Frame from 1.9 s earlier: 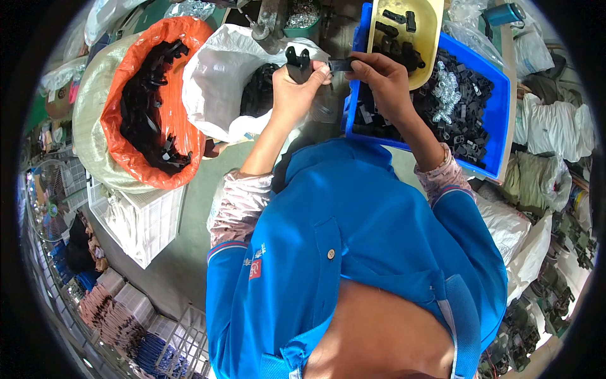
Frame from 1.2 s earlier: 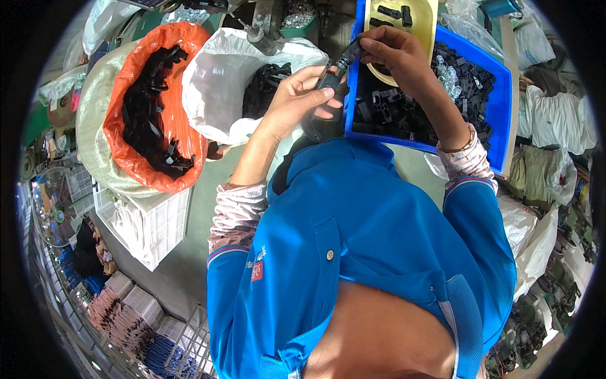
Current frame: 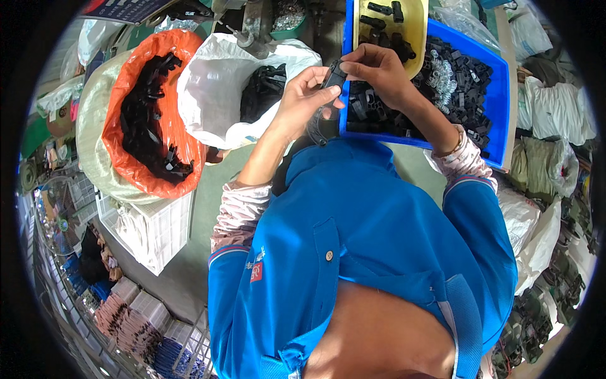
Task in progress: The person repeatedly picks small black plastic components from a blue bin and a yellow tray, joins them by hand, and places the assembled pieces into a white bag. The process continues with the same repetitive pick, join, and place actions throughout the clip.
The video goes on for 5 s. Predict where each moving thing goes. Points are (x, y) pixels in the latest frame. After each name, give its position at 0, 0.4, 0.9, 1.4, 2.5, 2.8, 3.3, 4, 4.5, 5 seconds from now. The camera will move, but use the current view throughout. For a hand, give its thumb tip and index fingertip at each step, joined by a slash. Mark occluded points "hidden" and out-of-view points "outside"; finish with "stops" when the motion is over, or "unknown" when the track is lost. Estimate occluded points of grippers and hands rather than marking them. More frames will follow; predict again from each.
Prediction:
black curved plastic handle: (321, 102) (322, 81) (275, 71) (246, 67) (234, 40) (230, 39) (229, 41) (229, 34) (227, 33) (225, 29)
black plastic hinge piece: hidden hidden (350, 26) (281, 40) (268, 27) (261, 27) (259, 28) (263, 21) (258, 21) (253, 20)
left hand: (337, 89)/(336, 77) (333, 87)/(320, 84) (289, 74)/(276, 80) (256, 74)/(240, 76) (235, 48)/(236, 34) (230, 49)/(227, 42) (230, 49)/(228, 42) (225, 46)/(221, 40) stops
right hand: (345, 68)/(343, 66) (346, 69)/(342, 69) (355, 22)/(351, 14) (286, 46)/(281, 35) (266, 32)/(266, 29) (297, 20)/(295, 10) (295, 15)/(296, 10) (295, 8)/(298, 9) (353, 54)/(354, 53) (370, 85)/(373, 80)

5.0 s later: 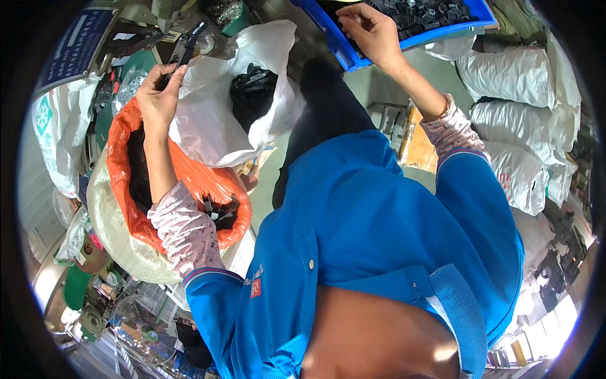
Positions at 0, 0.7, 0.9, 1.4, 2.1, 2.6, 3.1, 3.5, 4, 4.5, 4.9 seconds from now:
black curved plastic handle: (176, 59) (178, 63) (178, 64) (179, 63) (177, 67) (180, 67) (183, 73) (173, 71) hidden hidden hidden
black plastic hinge piece: (195, 33) (198, 36) (196, 36) (195, 38) (194, 40) (196, 41) (201, 44) (193, 36) hidden hidden hidden
left hand: (182, 70)/(178, 71) (183, 73)/(178, 75) (180, 74)/(175, 75) (179, 76)/(174, 78) (178, 80)/(172, 82) (181, 82)/(175, 81) (188, 82)/(180, 81) (181, 82)/(171, 81) (238, 148)/(232, 139) (215, 204)/(200, 203) (178, 210)/(177, 213)
right hand: (345, 9)/(344, 4) (352, 30)/(349, 24) (352, 30)/(350, 23) (355, 33)/(354, 27) (357, 33)/(355, 26) (356, 33)/(353, 27) (361, 35)/(359, 30) (358, 28)/(354, 24) (207, 22)/(205, 23) (203, 21)/(202, 25) (231, 54)/(222, 47)

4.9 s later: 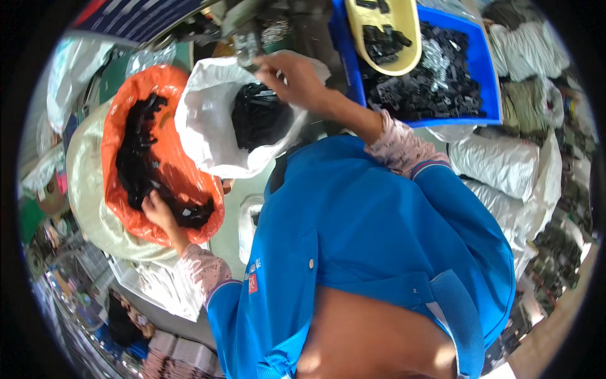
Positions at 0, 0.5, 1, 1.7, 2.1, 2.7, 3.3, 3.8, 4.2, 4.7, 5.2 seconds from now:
black curved plastic handle: hidden (184, 161) (369, 101) (397, 121) (399, 113) (359, 104) (332, 106) (286, 118) (281, 117) (298, 126) (313, 136)
small black plastic sleeve: hidden hidden (408, 94) (416, 105) (420, 96) (385, 93) (352, 94) (313, 98) (313, 91) (313, 81) (328, 77)
small metal coil spring: hidden hidden hidden hidden hidden (447, 89) (353, 88) (301, 91) (299, 96) (301, 88) (322, 92)
left hand: (154, 189)/(151, 191) (147, 164)/(154, 146) (391, 95)/(386, 84) (414, 110)/(412, 98) (420, 105)/(419, 87) (381, 105)/(380, 87) (354, 103)/(344, 85) (304, 101)/(294, 95) (297, 105)/(292, 103) (297, 98)/(291, 95) (323, 117)/(321, 98)
right hand: (267, 75)/(263, 64) (397, 92)/(390, 81) (407, 104)/(412, 87) (445, 103)/(445, 99) (447, 101)/(447, 99) (446, 88)/(443, 89) (353, 83)/(350, 80) (328, 97)/(315, 88) (326, 89)/(313, 82) (326, 76)/(313, 71) (339, 65)/(328, 63)

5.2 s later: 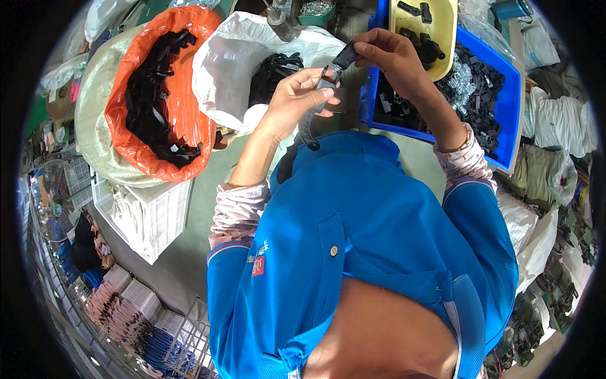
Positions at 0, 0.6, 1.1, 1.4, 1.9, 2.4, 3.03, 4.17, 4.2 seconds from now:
black curved plastic handle: (313, 107) (322, 108) (325, 111) (325, 102) (333, 92) (314, 91) (306, 83) (255, 15) (256, 15)
small black plastic sleeve: (347, 56) (354, 61) (349, 75) (340, 76) hidden hidden hidden hidden hidden
black plastic hinge piece: hidden hidden hidden hidden hidden (401, 42) (347, 60) (292, 4) (294, 4)
left hand: (329, 91)/(333, 75) (338, 92)/(341, 79) (344, 92)/(345, 82) (344, 85)/(341, 74) (341, 94)/(328, 93) (323, 87)/(315, 94) (320, 93)/(306, 96) (262, 23)/(265, 1) (263, 22)/(265, 2)
right hand: (360, 47)/(351, 43) (360, 55)/(355, 51) (357, 66)/(353, 63) (349, 81)/(344, 78) (361, 83)/(358, 79) (406, 42)/(404, 31) (357, 65)/(350, 53) (291, 11)/(290, 3) (293, 11)/(292, 3)

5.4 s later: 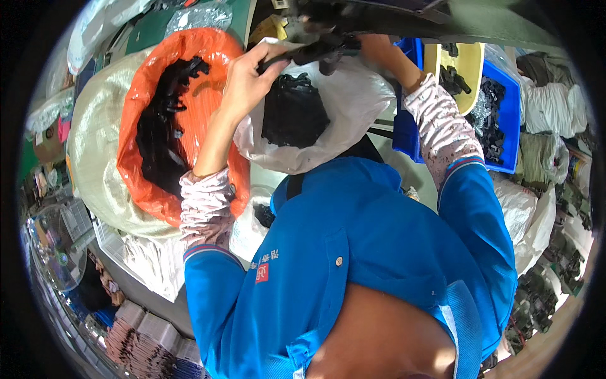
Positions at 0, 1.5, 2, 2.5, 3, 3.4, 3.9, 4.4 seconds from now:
black curved plastic handle: hidden (243, 160) (398, 131) (438, 140) (440, 140) (450, 135) (437, 140) (436, 141)
small black plastic sleeve: hidden hidden hidden hidden hidden hidden (445, 142) (455, 135)
left hand: (283, 61)/(283, 49) (203, 157)/(216, 134) (417, 127)/(416, 123) (457, 134)/(452, 124) (456, 133)/(453, 132) (467, 144)/(462, 135) (453, 131)/(450, 138) (455, 133)/(450, 128)
right hand: (363, 37)/(358, 27) (321, 46)/(315, 41) (482, 132)/(483, 126) (457, 130)/(462, 126) (473, 135)/(475, 130) (476, 146)/(471, 142) (465, 146)/(468, 140) (465, 135)/(460, 124)

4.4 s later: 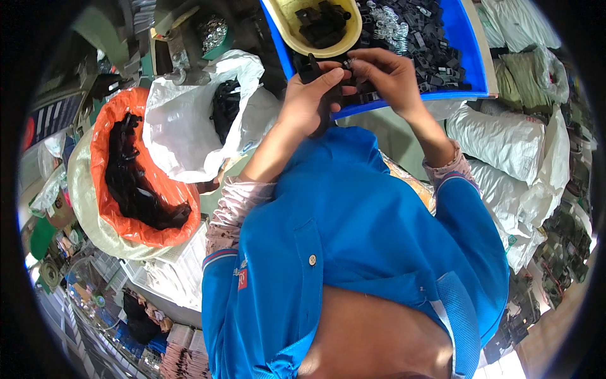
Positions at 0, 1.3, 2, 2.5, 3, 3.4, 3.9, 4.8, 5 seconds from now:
black curved plastic handle: (319, 92) (233, 116) (247, 130) (264, 136) (268, 137) (271, 134) (270, 122) (242, 100) (220, 104)
small black plastic sleeve: (345, 72) (262, 86) (269, 68) (261, 69) (262, 81) (266, 85) (268, 89) hidden hidden
small metal coil spring: (347, 64) (249, 93) (256, 74) (257, 84) (264, 97) (267, 99) hidden hidden hidden
left hand: (336, 71)/(337, 68) (247, 101)/(242, 99) (216, 111)/(238, 100) (261, 118)/(256, 103) (272, 122)/(267, 101) (271, 116)/(269, 98) (276, 108)/(270, 95) (252, 99)/(244, 113) (233, 103)/(224, 118)
right hand: (356, 65)/(349, 56) (274, 77)/(264, 76) (280, 60)/(269, 63) (267, 56)/(259, 55) (262, 71)/(256, 68) (265, 79)/(262, 76) (272, 83)/(270, 79) outside outside

